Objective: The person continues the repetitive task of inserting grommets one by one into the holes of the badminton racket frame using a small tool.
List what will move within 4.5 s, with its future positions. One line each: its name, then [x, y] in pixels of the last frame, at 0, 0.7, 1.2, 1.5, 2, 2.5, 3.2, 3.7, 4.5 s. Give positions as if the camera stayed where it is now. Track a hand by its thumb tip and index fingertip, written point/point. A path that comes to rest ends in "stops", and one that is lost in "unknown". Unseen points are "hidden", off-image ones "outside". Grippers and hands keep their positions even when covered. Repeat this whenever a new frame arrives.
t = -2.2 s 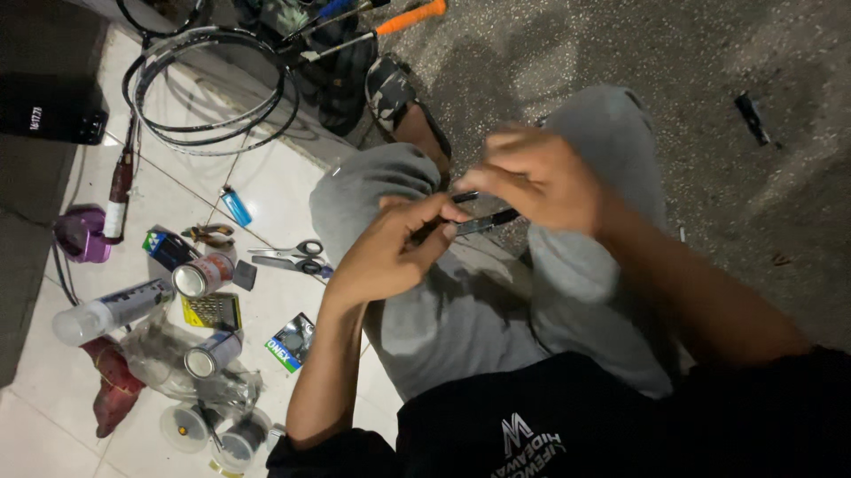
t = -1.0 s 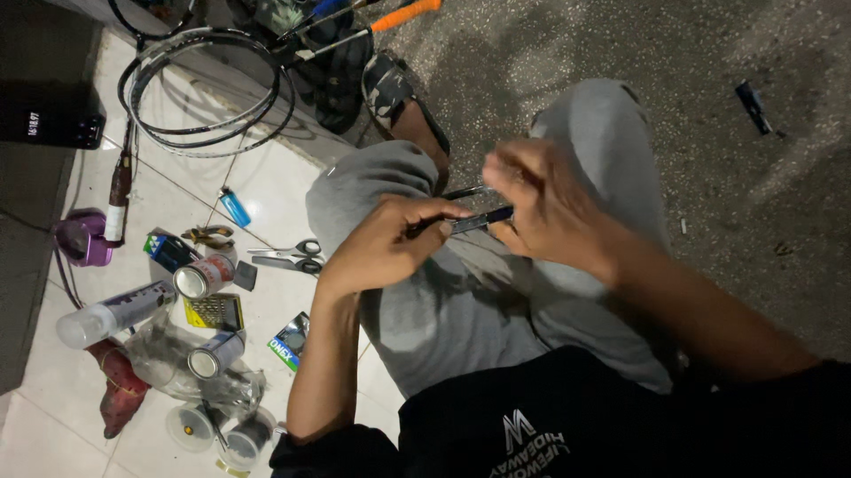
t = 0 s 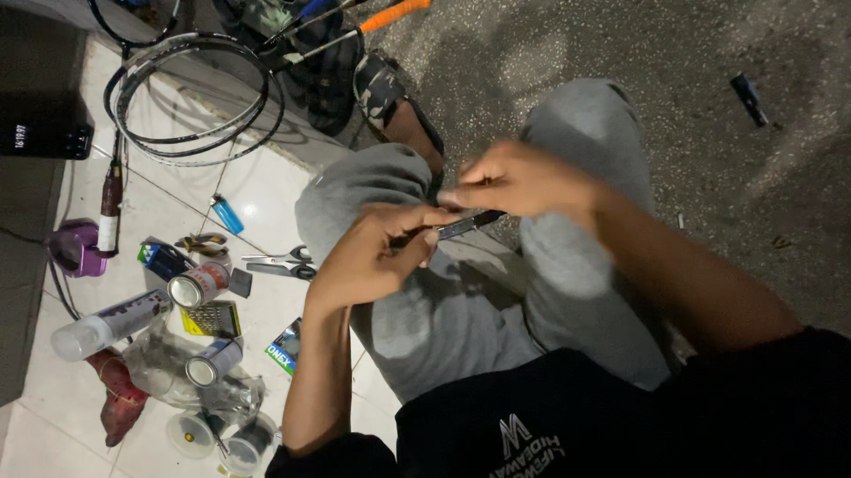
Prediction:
yellow and black unstrung badminton racket: [473, 222] [482, 224] [474, 225] [470, 224] [476, 225] [475, 230] [455, 221] [516, 82] [550, 44]
left hand: [435, 234]/[463, 220] [439, 230]/[465, 220] [439, 229]/[461, 217] [438, 231]/[465, 216] [434, 243]/[451, 218] [435, 239]/[471, 226] [434, 244]/[447, 195] [345, 61]/[325, 30] [202, 131]/[230, 3]
right hand: [453, 204]/[476, 221] [504, 220]/[484, 140] [478, 249]/[479, 244] [461, 210]/[475, 212] [449, 207]/[462, 221] [470, 188]/[483, 214] [466, 221]/[476, 214] outside [563, 51]/[539, 31]

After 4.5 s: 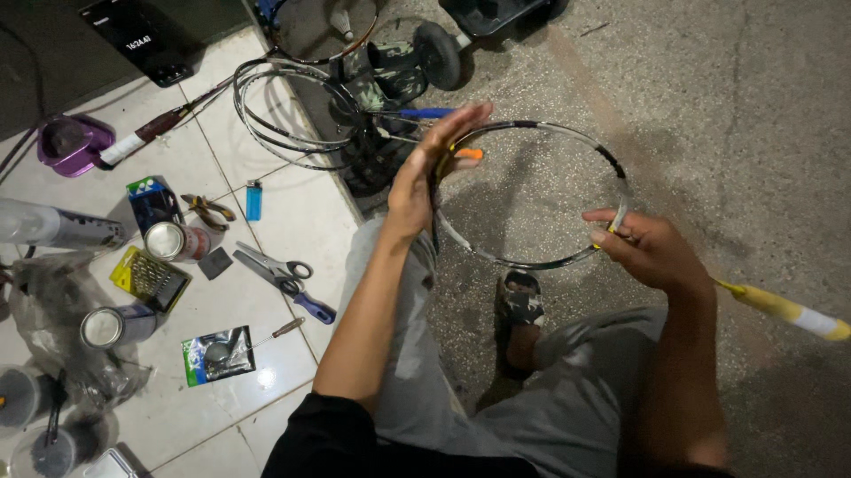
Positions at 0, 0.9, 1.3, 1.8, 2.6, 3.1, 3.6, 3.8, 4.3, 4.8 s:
yellow and black unstrung badminton racket: [612, 228] [606, 238] [573, 236] [436, 278] [396, 268] [270, 315] [160, 373] [72, 389] [59, 408] [45, 413]
small thin metal tool: [287, 327] [287, 327] [287, 327] [287, 327] [287, 327] [287, 327] [287, 327] [287, 327] [273, 336] [276, 342]
left hand: [415, 150]/[468, 104] [453, 209]/[480, 129] [349, 226]/[357, 117] [12, 390]/[132, 271] outside outside [185, 471]/[190, 475] [114, 474]/outside outside outside
right hand: [597, 238]/[585, 220] [591, 248]/[580, 237] [562, 247]/[548, 225] [477, 271]/[474, 228] [408, 255]/[428, 229] [283, 301]/[303, 283] [148, 421]/[154, 401] [213, 380]/[209, 366] [251, 355]/[253, 353] [250, 366]/[240, 366]

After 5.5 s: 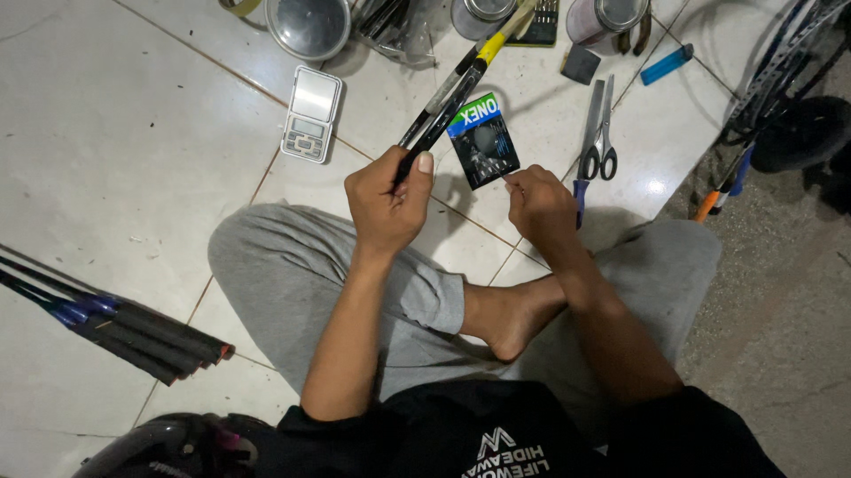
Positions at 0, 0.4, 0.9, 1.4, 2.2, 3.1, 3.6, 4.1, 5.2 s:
yellow and black unstrung badminton racket: [491, 49] [489, 51] [492, 51] [487, 52] [480, 81] [572, 207] [719, 375] [828, 441] [832, 463]
small thin metal tool: [512, 182] [506, 177] [506, 171] [524, 167] [522, 183] [571, 278] [632, 348] [673, 401] [642, 382]
left hand: [422, 157]/[419, 187] [423, 155]/[419, 185] [425, 156]/[420, 184] [423, 160]/[415, 188] [430, 183]/[454, 176] [487, 341]/[473, 336] [585, 423]/[571, 391] outside/[660, 446] outside/[664, 459]
right hand: [514, 187]/[508, 184] [512, 178]/[505, 184] [512, 172]/[507, 171] [529, 171]/[522, 167] [554, 190]/[551, 177] [653, 368]/[645, 357] [723, 453]/[717, 449] outside outside/[728, 466]

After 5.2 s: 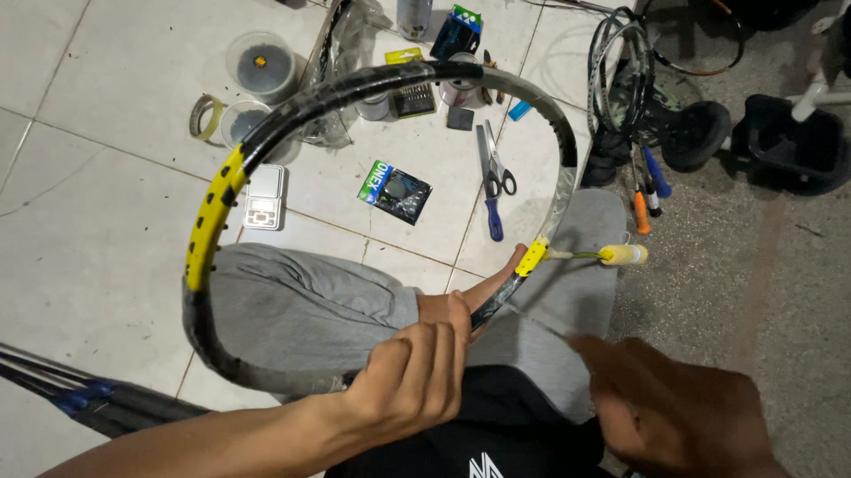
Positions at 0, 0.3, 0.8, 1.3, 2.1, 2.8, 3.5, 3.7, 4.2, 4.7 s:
yellow and black unstrung badminton racket: [533, 256] [549, 266] [522, 255] [509, 247] [495, 237] [490, 232] [294, 144] [297, 149] [328, 150] [343, 145]
small thin metal tool: [543, 325] [553, 315] [539, 316] [539, 312] [515, 291] [500, 274] [425, 205] stops
left hand: [470, 323]/[449, 295] [464, 334]/[434, 353] [484, 326]/[446, 296] [442, 309]/[440, 294] [450, 324]/[442, 300] [444, 317]/[447, 304] [294, 226]/[315, 224] [294, 224]/[313, 222] [319, 221]/[335, 220] [330, 206]/[346, 211]
right hand: [614, 380]/[575, 343] [621, 373]/[581, 336] [575, 341]/[563, 324] [565, 336]/[558, 315] [533, 310]/[524, 298] [518, 297]/[508, 283] [433, 213]/[426, 208] stops

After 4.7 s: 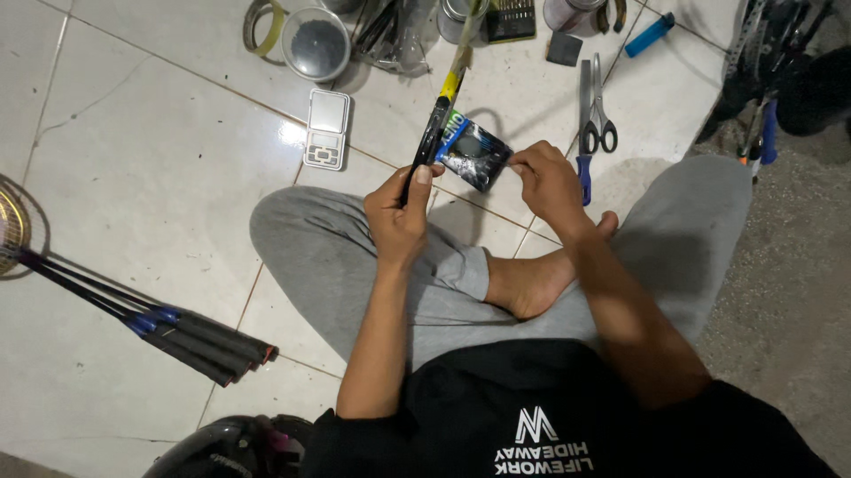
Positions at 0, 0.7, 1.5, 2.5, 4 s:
yellow and black unstrung badminton racket: [451, 85] [481, 107] [528, 146] [532, 155] [446, 105]
small thin metal tool: [508, 162] [549, 184] [545, 210] [550, 232] [494, 171]
left hand: [426, 163]/[442, 169] [445, 203]/[461, 204] [479, 259]/[495, 247] [479, 268]/[493, 255] [426, 197]/[443, 198]
right hand: [518, 165]/[511, 163] [571, 193]/[562, 183] [606, 234]/[576, 219] [606, 254]/[583, 242] [504, 173]/[494, 174]

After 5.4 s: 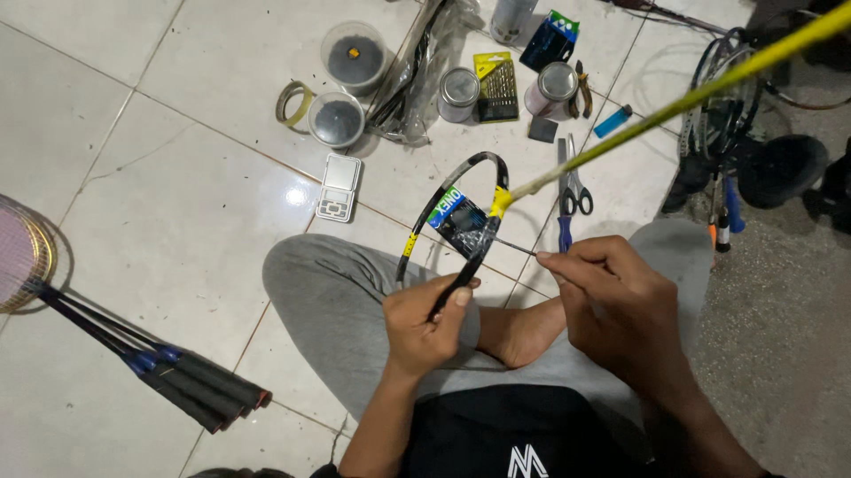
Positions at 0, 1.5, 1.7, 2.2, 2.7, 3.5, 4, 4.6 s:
yellow and black unstrung badminton racket: [500, 202] [512, 210] [513, 211] [514, 213] [519, 215] [515, 204] [514, 204] [428, 170]
small thin metal tool: [517, 247] [521, 270] [527, 263] [529, 262] [533, 260] [518, 250] [514, 249] hidden
left hand: [466, 287]/[474, 285] [472, 303]/[483, 295] [472, 304]/[484, 295] [473, 306]/[485, 297] [473, 308]/[490, 299] [444, 281]/[479, 298] [443, 281]/[478, 300] [398, 254]/[408, 265]
right hand: [560, 268]/[546, 254] [572, 295]/[539, 277] [581, 291]/[547, 270] [584, 292]/[553, 268] [583, 291]/[555, 270] [539, 264]/[533, 256] [528, 262]/[527, 254] [677, 213]/[676, 194]

